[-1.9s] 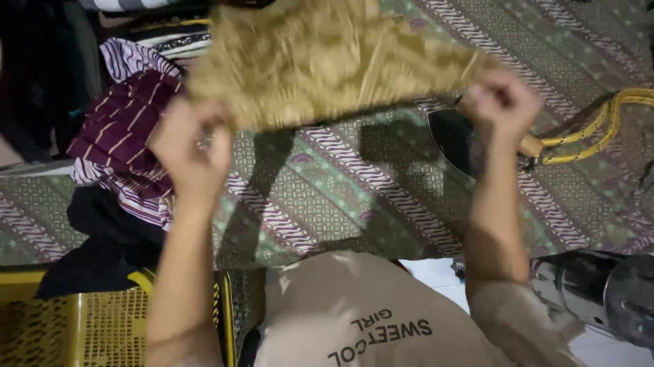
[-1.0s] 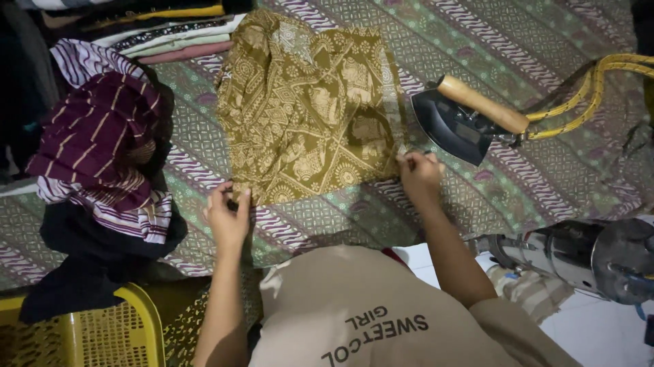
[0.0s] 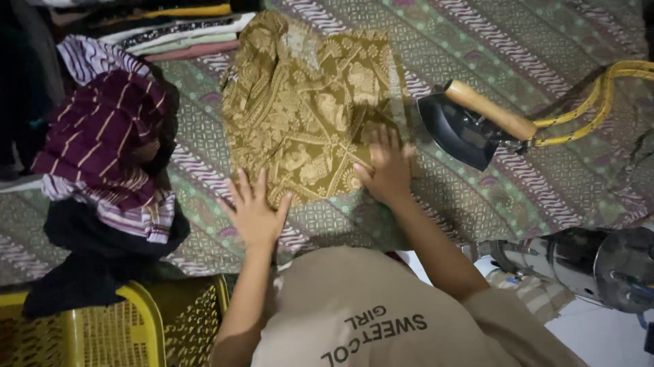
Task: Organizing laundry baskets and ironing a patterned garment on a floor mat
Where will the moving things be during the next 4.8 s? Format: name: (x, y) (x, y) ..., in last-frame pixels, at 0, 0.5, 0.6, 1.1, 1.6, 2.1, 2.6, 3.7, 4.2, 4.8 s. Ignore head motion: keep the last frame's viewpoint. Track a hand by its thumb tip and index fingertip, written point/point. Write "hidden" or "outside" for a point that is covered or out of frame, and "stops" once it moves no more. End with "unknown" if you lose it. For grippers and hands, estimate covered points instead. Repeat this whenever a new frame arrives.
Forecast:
mustard elephant-print garment: (314, 112) (315, 114) (315, 114) (315, 114) (315, 114) (315, 114) (315, 114) (315, 134) (323, 142) (319, 160)
black iron with wooden handle: (472, 122) (469, 128) (468, 130) (387, 133) (393, 134) (327, 170) (369, 154) (408, 102) (467, 104) (467, 104)
left hand: (291, 194)/(260, 168) (255, 193)/(235, 191) (255, 194)/(239, 197) (254, 197)/(241, 203) (248, 200)/(240, 206) (216, 206)/(231, 199) (243, 200)/(234, 205) (275, 108)/(229, 98) (288, 151)/(287, 161) (234, 99)/(236, 105)
right hand: (355, 162)/(376, 128) (456, 109)/(483, 115) (453, 108)/(482, 117) (372, 145)/(398, 127) (379, 160)/(395, 129) (294, 199)/(318, 169) (341, 173)/(374, 155) (390, 64)/(424, 81) (397, 83)/(408, 66) (376, 57)/(373, 55)

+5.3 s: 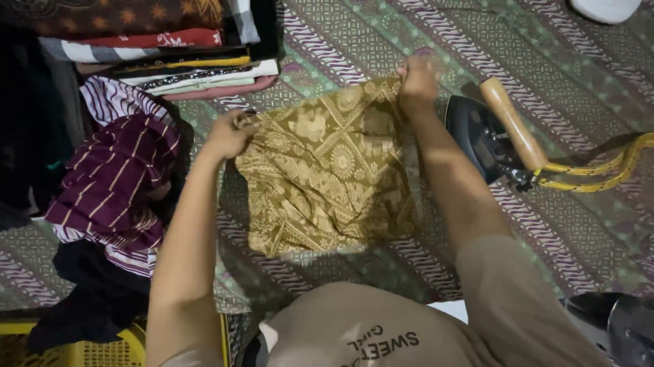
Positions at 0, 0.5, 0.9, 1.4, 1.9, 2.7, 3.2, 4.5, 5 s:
mustard elephant-print garment: (329, 170) (333, 172) (340, 176) (336, 173) (341, 198) (341, 198) (313, 209) (311, 189) (320, 182)
black iron with wooden handle: (493, 136) (493, 136) (493, 136) (493, 136) (496, 157) (392, 146) (372, 147) (393, 116) (377, 116)
left hand: (255, 129)/(251, 122) (267, 126)/(249, 118) (278, 114)/(270, 117) (272, 113)/(244, 101) (324, 130)/(318, 99) (274, 210)/(248, 200) (223, 221)/(221, 221) (375, 273)/(379, 260) (257, 186)/(240, 171)
right hand: (401, 67)/(408, 63) (396, 68)/(405, 71) (388, 80)/(396, 83) (384, 79)/(401, 70) (479, 132)/(517, 130) (359, 116)/(383, 108) (350, 129)/(376, 112) (379, 94)/(407, 83) (347, 86)/(379, 77)

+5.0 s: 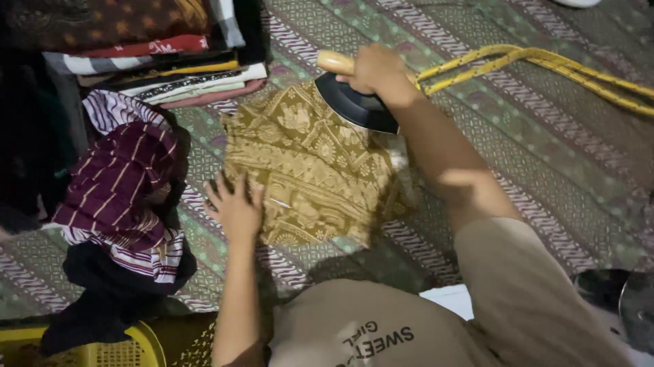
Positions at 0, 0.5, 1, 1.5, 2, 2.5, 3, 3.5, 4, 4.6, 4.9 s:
mustard elephant-print garment: (315, 165) (314, 144) (312, 142) (318, 160) (332, 177) (324, 188) (334, 189) (331, 146) (361, 136) (361, 194) (361, 192)
black iron with wooden handle: (363, 97) (451, 109) (545, 151) stops
left hand: (261, 185)/(244, 172) (246, 178)/(220, 167) (239, 147)/(217, 137) (243, 161)/(236, 133) (253, 160)/(242, 148) (257, 150)/(245, 155) (269, 154)/(258, 136) (250, 141)/(239, 117) (273, 195)/(272, 203) (300, 269)/(288, 259) (297, 168)/(280, 140)
right hand: (340, 81)/(370, 69) (433, 91)/(460, 92) (381, 177)/(399, 168) (423, 154)/(431, 151) (408, 117)/(414, 106) (386, 79)/(400, 64) (403, 86)/(400, 82) (446, 45)/(445, 35) (498, 146)/(495, 143) (445, 213)/(446, 198) (399, 95)/(408, 77)

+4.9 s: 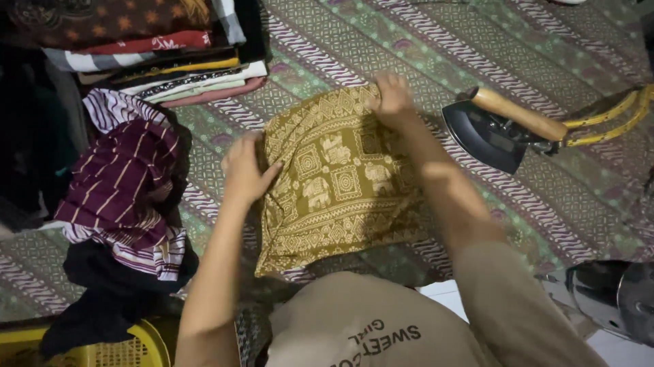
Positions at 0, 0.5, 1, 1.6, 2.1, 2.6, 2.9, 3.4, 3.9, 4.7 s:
mustard elephant-print garment: (337, 180) (332, 199) (332, 200) (321, 189) (320, 190) (324, 180) (323, 180) (319, 182) (314, 185) (333, 193)
left hand: (276, 165)/(258, 138) (255, 181)/(252, 182) (266, 174)/(263, 168) (241, 172)/(229, 162) (238, 175)/(225, 165) (365, 141)/(369, 134) (372, 134)/(371, 130) (356, 119)/(348, 98) (350, 100)/(341, 98) (269, 155)/(263, 157)
right hand: (373, 91)/(380, 75) (393, 193)/(393, 191) (349, 133)/(367, 128) (362, 101)/(378, 77) (366, 99)/(378, 93) (374, 175)/(386, 170) (377, 170)/(387, 163) (377, 183)/(409, 169) (392, 177)/(414, 167) (377, 98)/(390, 102)

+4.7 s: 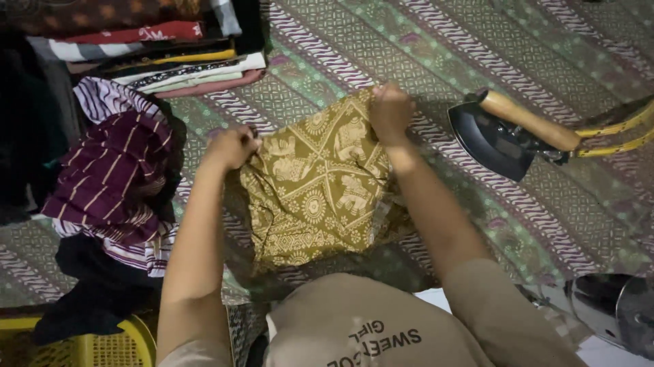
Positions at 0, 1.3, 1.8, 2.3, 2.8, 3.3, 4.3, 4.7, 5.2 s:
mustard elephant-print garment: (322, 186) (319, 193) (317, 189) (323, 190) (319, 202) (309, 213) (324, 209) (324, 206) (319, 184)
black iron with wooden handle: (507, 134) (507, 134) (507, 134) (484, 143) (374, 159) (335, 160) (269, 172) (353, 144) (414, 137)
left hand: (258, 145)/(252, 146) (261, 145)/(256, 144) (273, 146)/(269, 134) (276, 153)/(248, 126) (233, 168)/(211, 169) (200, 192)/(195, 197) (230, 209)/(215, 200) (231, 196)/(205, 189) (370, 250)/(375, 234)
right hand: (371, 91)/(383, 96) (335, 120)/(350, 91) (338, 115)/(359, 83) (460, 118)/(502, 117) (347, 135)/(369, 129) (321, 151)/(342, 127) (240, 177)/(266, 149) (319, 133)/(354, 122) (385, 138)/(401, 119)

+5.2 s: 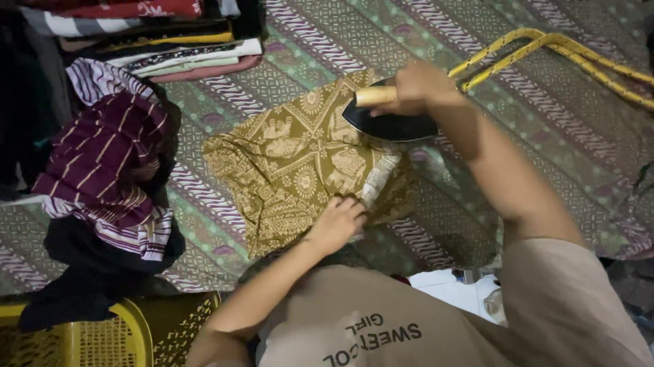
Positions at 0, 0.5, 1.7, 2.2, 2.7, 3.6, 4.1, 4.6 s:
mustard elephant-print garment: (312, 165) (294, 150) (301, 145) (298, 143) (299, 142) (295, 149) (280, 161) (287, 158)
black iron with wooden handle: (394, 110) (428, 91) (460, 76) stops
left hand: (361, 230)/(366, 214) (331, 209)/(320, 201) (345, 194)/(305, 166) (248, 128)/(232, 119) (270, 214)/(264, 216) (278, 218)/(256, 199) (372, 216)/(372, 213) (381, 222)/(388, 206)
right hand: (375, 116)/(393, 97) (413, 96)/(434, 66) (368, 182)/(384, 173) (368, 186)/(383, 177) (386, 180)/(395, 180) (395, 171)/(411, 171) (343, 96)/(354, 92) (360, 88)/(367, 82)

